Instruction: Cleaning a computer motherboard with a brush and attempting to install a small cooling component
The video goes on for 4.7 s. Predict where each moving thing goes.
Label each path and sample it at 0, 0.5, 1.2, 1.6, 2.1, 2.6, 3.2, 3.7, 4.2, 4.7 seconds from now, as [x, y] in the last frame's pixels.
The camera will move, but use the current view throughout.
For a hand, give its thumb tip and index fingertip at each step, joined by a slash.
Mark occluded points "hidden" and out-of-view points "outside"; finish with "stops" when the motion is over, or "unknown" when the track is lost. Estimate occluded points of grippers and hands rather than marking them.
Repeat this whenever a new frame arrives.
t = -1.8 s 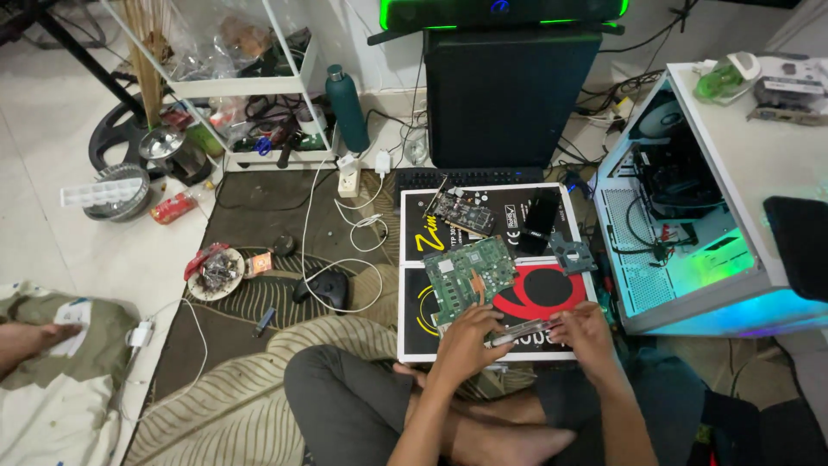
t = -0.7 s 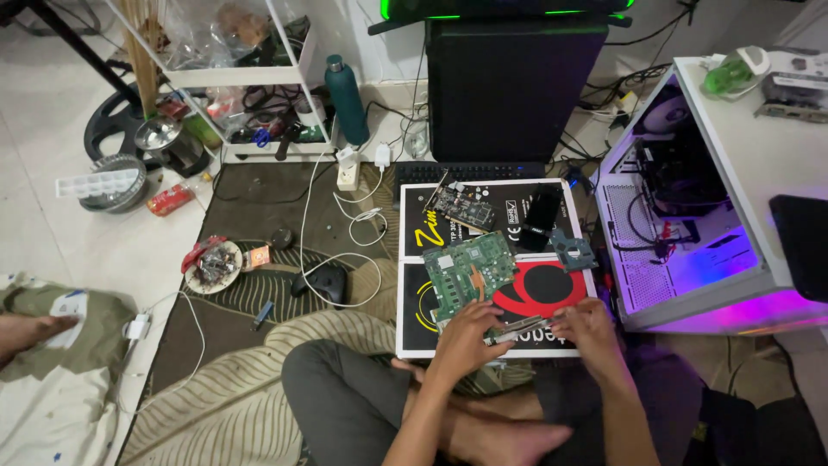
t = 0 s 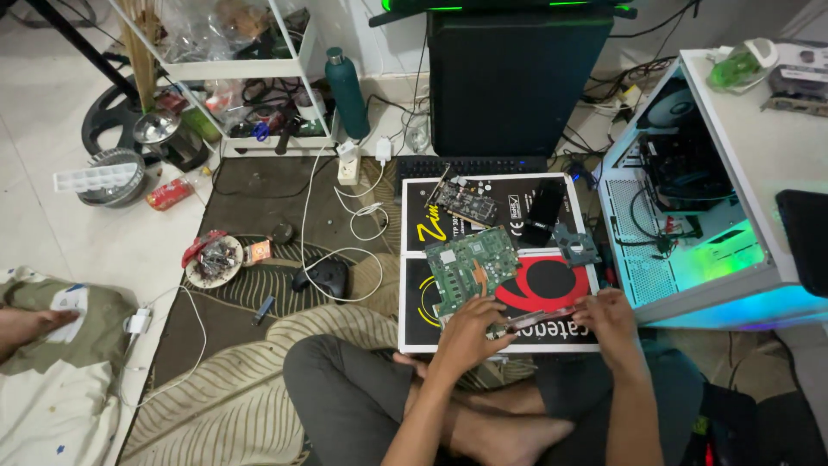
right hand: [591, 296]/[598, 293] [584, 299]/[596, 295] [570, 302]/[580, 298] [598, 292]/[608, 290] [582, 302]/[591, 295] [569, 303]/[582, 298] [575, 297]/[581, 297] [578, 306]/[587, 302] [575, 307]/[585, 303] [586, 299]/[593, 296]

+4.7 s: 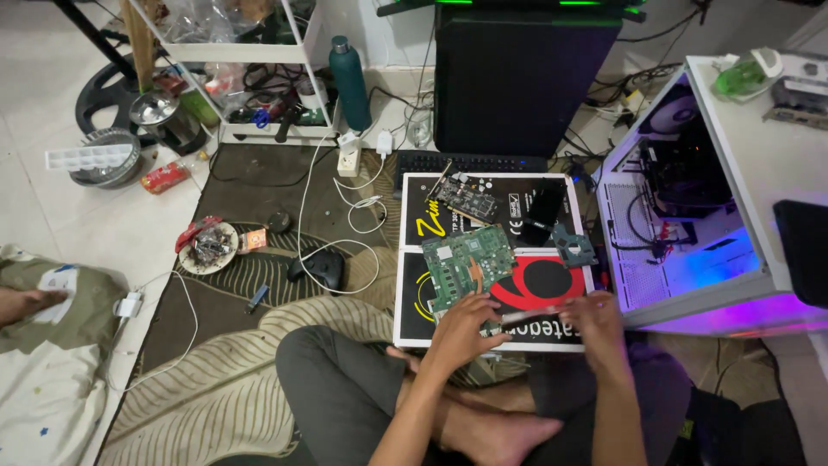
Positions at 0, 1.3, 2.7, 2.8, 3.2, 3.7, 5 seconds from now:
small cleaning brush: [537, 312] [536, 314] [526, 320] [542, 315] [520, 323] [535, 318] [536, 315]
right hand: [581, 298]/[587, 296] [577, 294]/[584, 292] [570, 302]/[579, 300] [587, 299]/[597, 297] [560, 306]/[572, 300] [572, 304]/[585, 295] [575, 297]/[586, 291]

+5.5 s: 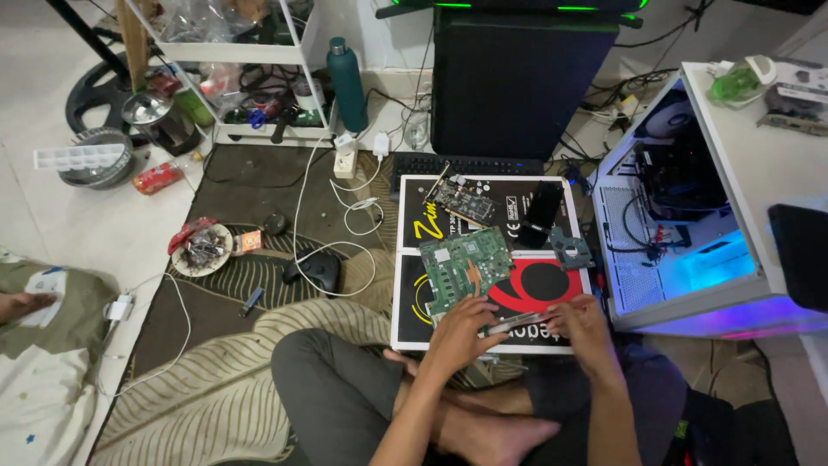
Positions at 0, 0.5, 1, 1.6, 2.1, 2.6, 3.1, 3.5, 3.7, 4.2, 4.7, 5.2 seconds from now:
small cleaning brush: [524, 321] [524, 320] [531, 320] [533, 320] [532, 321] [529, 320] [523, 320] [542, 317] [528, 324] [518, 329] [512, 320] [511, 322]
left hand: [506, 338]/[497, 324] [507, 337]/[499, 325] [506, 335]/[500, 325] [508, 340]/[499, 325] [508, 339]/[500, 323] [506, 339]/[499, 324] [506, 338]/[499, 324] [506, 335]/[499, 324] [508, 340]/[501, 323] [508, 347]/[500, 323] [474, 312]/[490, 301] [430, 289]/[460, 283]
right hand: [561, 304]/[569, 300] [564, 303]/[573, 300] [572, 302]/[580, 298] [574, 304]/[582, 298] [573, 305]/[579, 299] [568, 302]/[577, 299] [563, 301]/[569, 298] [586, 298]/[595, 296] [567, 306]/[576, 302] [556, 310]/[566, 306] [552, 302]/[563, 300] [540, 304]/[550, 301]

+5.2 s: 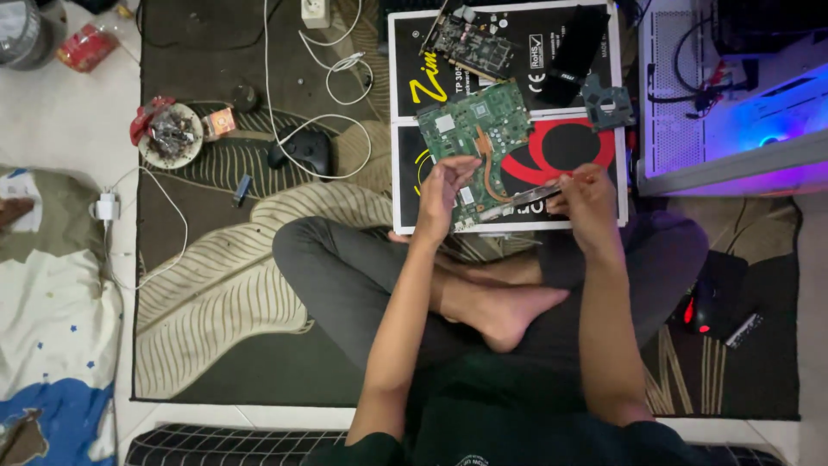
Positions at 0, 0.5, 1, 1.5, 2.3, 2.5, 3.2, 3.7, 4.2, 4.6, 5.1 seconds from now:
small cleaning brush: [528, 198] [534, 193] [568, 163] [551, 139] [513, 130] [499, 144] [491, 161] [493, 168] [492, 169] [502, 163] [484, 159]
left hand: [434, 167]/[469, 157] [465, 174]/[481, 163] [508, 191]/[495, 160] [495, 206]/[486, 173] [497, 212]/[452, 146] [498, 210]/[450, 143] [491, 202]/[446, 142] [488, 201]/[446, 142] [485, 208]/[449, 150] stops
right hand: [564, 176]/[575, 171] [575, 170]/[589, 167] [624, 147]/[642, 145] [602, 124]/[621, 124] [562, 103]/[575, 99] [534, 114]/[545, 105] [525, 122]/[535, 116] [532, 136]/[543, 131] [528, 141]/[539, 134] [545, 130]/[538, 137] [516, 124]/[529, 113]

